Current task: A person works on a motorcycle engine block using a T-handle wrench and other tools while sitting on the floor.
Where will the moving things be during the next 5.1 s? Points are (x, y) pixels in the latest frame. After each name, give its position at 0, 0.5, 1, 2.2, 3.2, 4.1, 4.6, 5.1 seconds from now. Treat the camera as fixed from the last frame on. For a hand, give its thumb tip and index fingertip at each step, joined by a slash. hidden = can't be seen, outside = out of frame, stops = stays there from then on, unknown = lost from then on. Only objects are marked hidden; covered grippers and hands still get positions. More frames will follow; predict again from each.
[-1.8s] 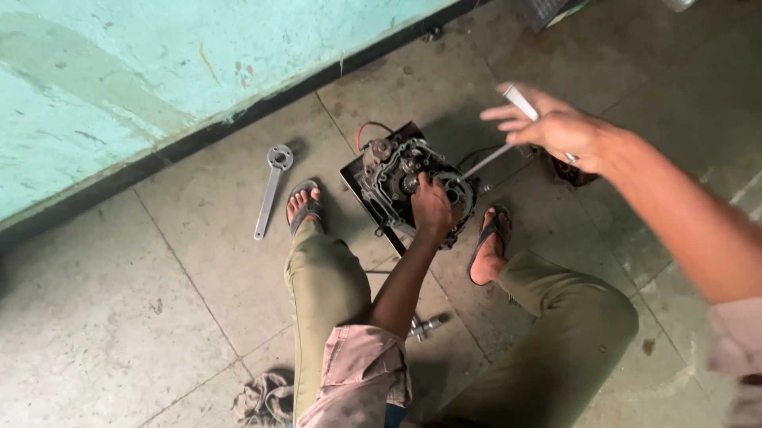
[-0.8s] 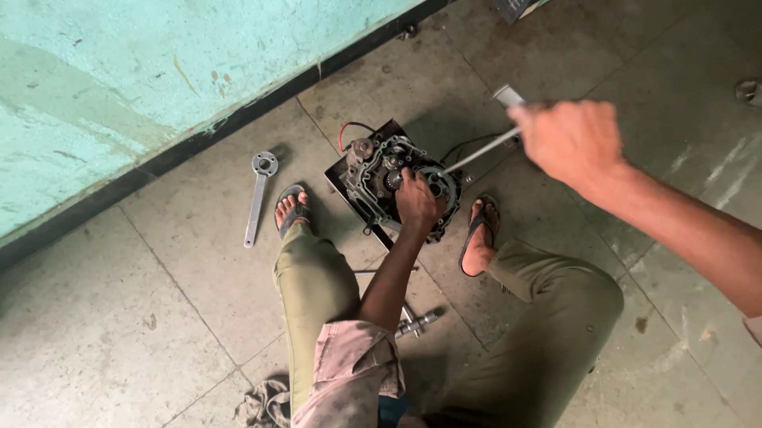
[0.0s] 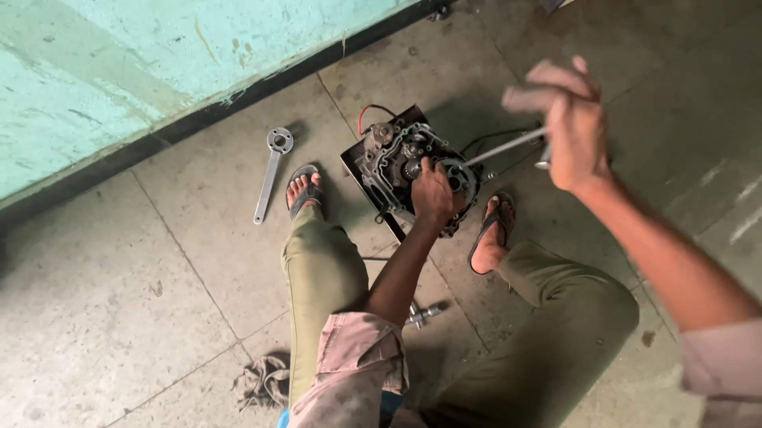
long steel T-handle wrench: (512, 144) (496, 139) (502, 138) (516, 122) (505, 126) (529, 101) (519, 109) (479, 89)
left hand: (442, 172)/(438, 170) (443, 165)/(439, 166) (453, 180)/(444, 168) (446, 182)/(441, 169) (471, 164)/(448, 137) (488, 145)/(502, 121) (497, 133)/(501, 129) (493, 127)/(545, 21)
right hand: (566, 86)/(551, 81) (535, 123)/(528, 107) (539, 125)/(541, 126) (581, 94)/(541, 101) (510, 95)/(536, 25) (619, 77)/(604, 53) (553, 107)/(509, 104) (461, 140)/(462, 150)

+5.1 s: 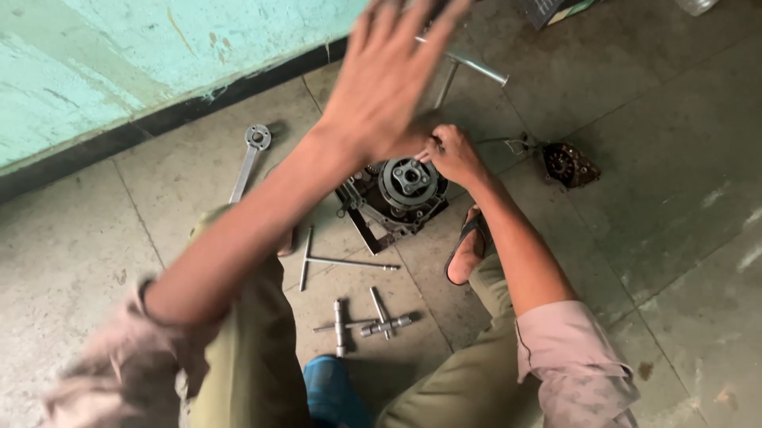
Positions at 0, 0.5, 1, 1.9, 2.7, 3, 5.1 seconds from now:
long steel T-handle wrench: (446, 87) (423, 126) (429, 136) (436, 118) (469, 105) (457, 120) hidden
left hand: (422, 109)/outside (460, 90)/(457, 68) (453, 141)/(463, 102) (491, 74)/(494, 48) (485, 123)/(447, 43) (442, 156)/(411, 90) (419, 180)/(421, 145)
right hand: (429, 137)/(432, 148) (396, 175)/(421, 156) (397, 179)/(420, 161) (415, 137)/(419, 143) (462, 72)/(470, 65) (475, 93)/(486, 95) unknown

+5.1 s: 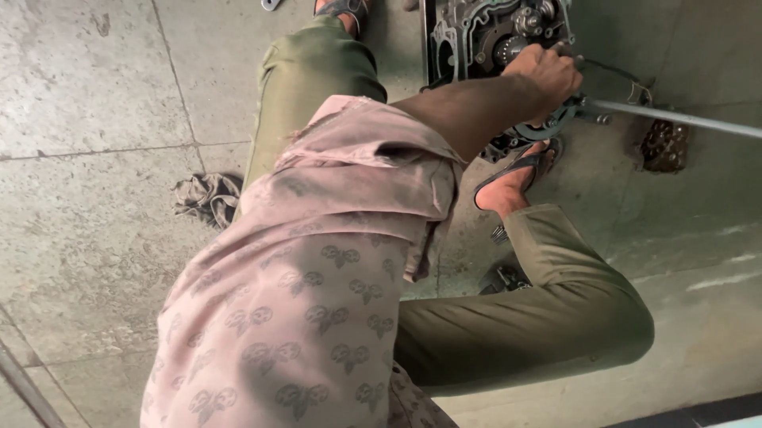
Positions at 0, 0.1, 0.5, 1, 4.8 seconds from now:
left hand: (535, 120)/(567, 79) (535, 117)/(567, 78) (535, 107)/(565, 77) (523, 106)/(558, 73) (506, 126)/(544, 85)

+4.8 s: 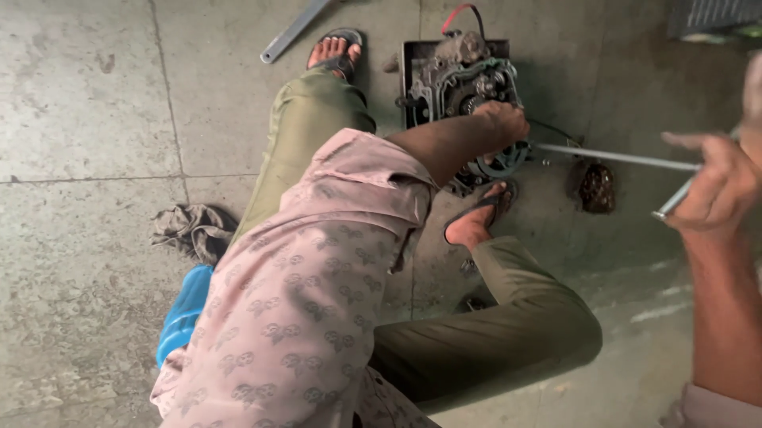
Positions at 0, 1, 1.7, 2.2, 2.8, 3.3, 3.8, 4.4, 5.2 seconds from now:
long steel T-handle wrench: (625, 158) (634, 162) (597, 170) (594, 171) (597, 167) (590, 173) (595, 170) (594, 160) (623, 170)
left hand: (487, 163)/(518, 130) (474, 167)/(513, 129) (470, 164)/(514, 129) (470, 164)/(512, 133) (471, 164)/(515, 129) (469, 164)/(509, 131) (469, 165)/(508, 133) (472, 165)/(503, 132) (470, 169)/(499, 141)
right hand: (718, 167)/(700, 157) (701, 151)/(688, 163) (674, 186)/(659, 172) (688, 205)/(644, 175) (694, 218)/(645, 172) (681, 223)/(636, 180) (658, 198)/(637, 173) (632, 158)/(637, 107) outside/(680, 157)

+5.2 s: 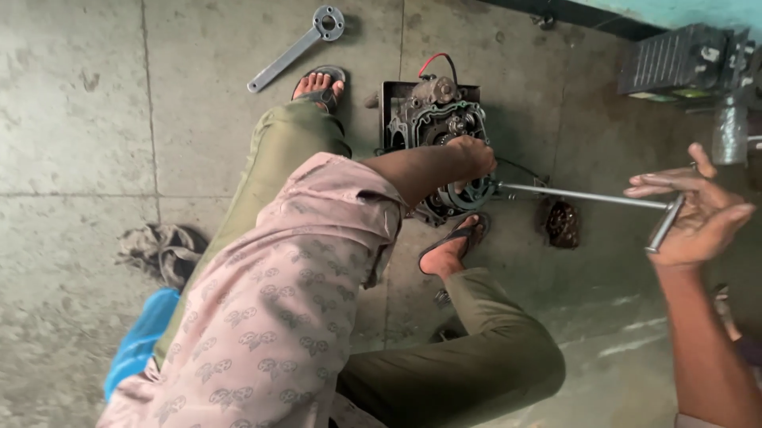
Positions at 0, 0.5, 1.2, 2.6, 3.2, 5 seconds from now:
long steel T-handle wrench: (593, 196) (566, 204) (581, 206) (553, 219) (573, 217) (527, 189)
left hand: (457, 194)/(484, 169) (447, 197)/(481, 167) (448, 189)/(478, 169) (455, 186)/(478, 168) (453, 187)/(478, 169) (584, 225)/(604, 220)
right hand: (737, 208)/(642, 186) (619, 220)/(617, 197) (636, 220)/(628, 207) (629, 242)/(607, 220) (632, 197)/(654, 181) (668, 251)/(668, 247)

